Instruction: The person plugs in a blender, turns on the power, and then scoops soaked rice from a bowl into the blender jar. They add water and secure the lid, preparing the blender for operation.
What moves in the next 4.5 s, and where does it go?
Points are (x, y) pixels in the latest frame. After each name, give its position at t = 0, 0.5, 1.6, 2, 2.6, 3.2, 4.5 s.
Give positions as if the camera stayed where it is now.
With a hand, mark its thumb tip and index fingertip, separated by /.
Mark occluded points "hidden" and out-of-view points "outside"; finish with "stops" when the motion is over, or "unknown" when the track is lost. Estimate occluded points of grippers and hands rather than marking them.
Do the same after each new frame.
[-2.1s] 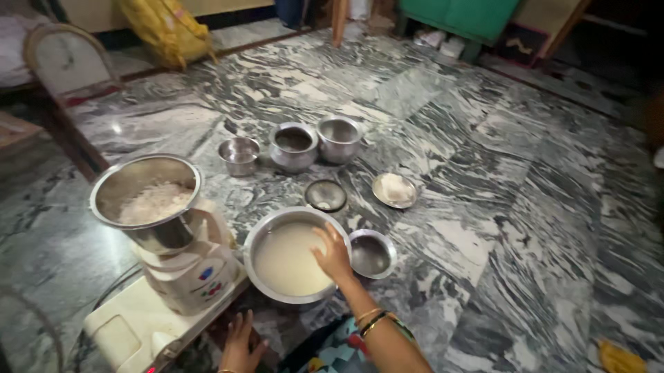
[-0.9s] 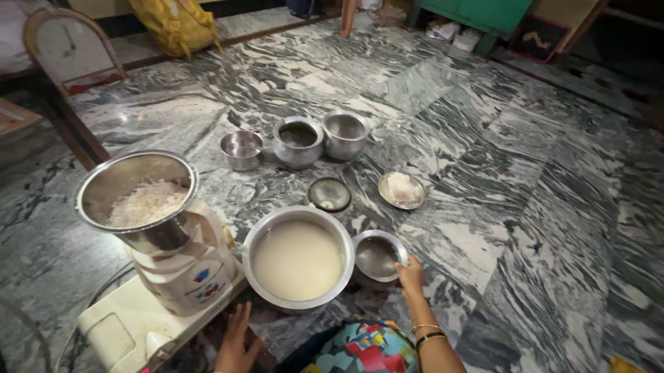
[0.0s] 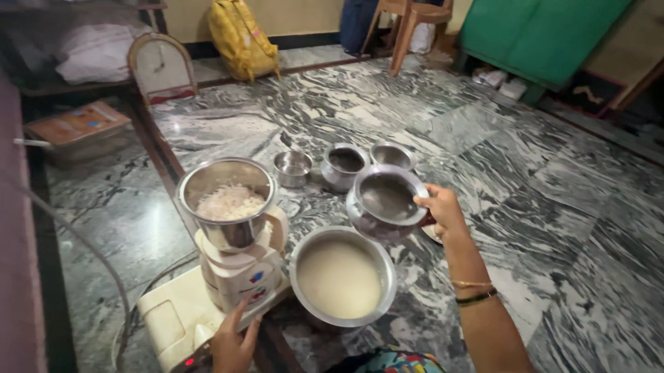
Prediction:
small aluminium water pot: (386, 202) (317, 154) (283, 129) (289, 122) (314, 132) (432, 241) (425, 295)
left hand: (257, 316)/(248, 294) (240, 314)/(210, 286) (243, 314)/(217, 277) (244, 313)/(218, 277) (238, 307)/(216, 282) (241, 319)/(230, 296) (246, 329)/(235, 303)
right hand: (416, 198)/(414, 188) (350, 141)/(347, 131) (319, 110)/(319, 98) (327, 104)/(330, 89) (353, 121)/(360, 111) (460, 245)/(463, 238) (447, 296)/(455, 297)

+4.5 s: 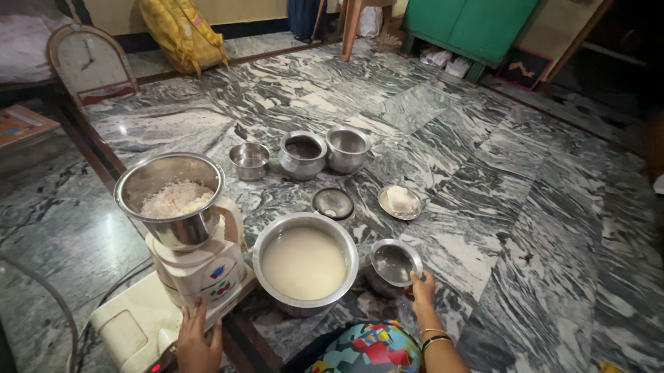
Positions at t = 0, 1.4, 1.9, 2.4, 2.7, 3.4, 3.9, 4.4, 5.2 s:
clear domed blender lid: (332, 203) (333, 204) (349, 186) (314, 211) (281, 154) (189, 164) (207, 153) (216, 161) (182, 167)
left hand: (219, 322)/(205, 298) (220, 323)/(205, 293) (217, 322)/(202, 296) (213, 306)/(193, 285) (173, 265)/(151, 245) (150, 200)/(125, 185) (136, 221)/(122, 204) (170, 214)/(137, 200) (80, 163)/(131, 168)
right hand: (412, 265)/(420, 265) (340, 211)/(341, 218) (362, 203)/(375, 198) (330, 232)/(342, 226) (300, 188)/(310, 183) (231, 189)/(237, 185) (244, 186)/(250, 175) (258, 189)/(261, 185) (241, 182)/(239, 178)

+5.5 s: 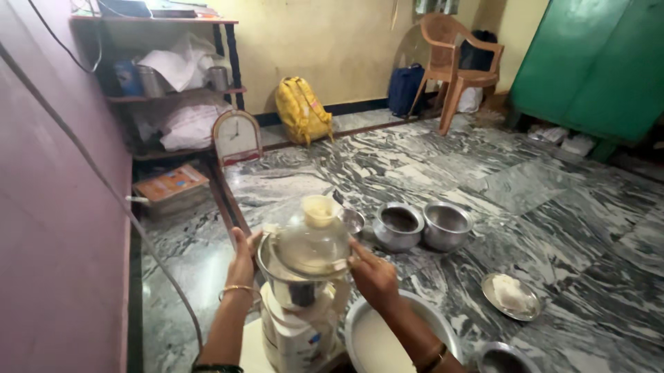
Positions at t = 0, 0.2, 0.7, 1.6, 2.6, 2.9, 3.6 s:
clear domed blender lid: (311, 240) (323, 229) (361, 225) (337, 225) (307, 240) (309, 242) (314, 249)
left hand: (233, 233)/(263, 234) (231, 231)/(264, 230) (223, 252)/(254, 250) (230, 237)/(259, 233) (258, 227)/(280, 223) (273, 222)/(282, 217) (246, 267)/(261, 263)
right hand: (351, 262)/(352, 261) (355, 256)/(360, 255) (373, 255)/(382, 249) (359, 255)/(366, 251) (322, 289)/(316, 278) (317, 299)/(313, 281) (351, 329)/(368, 305)

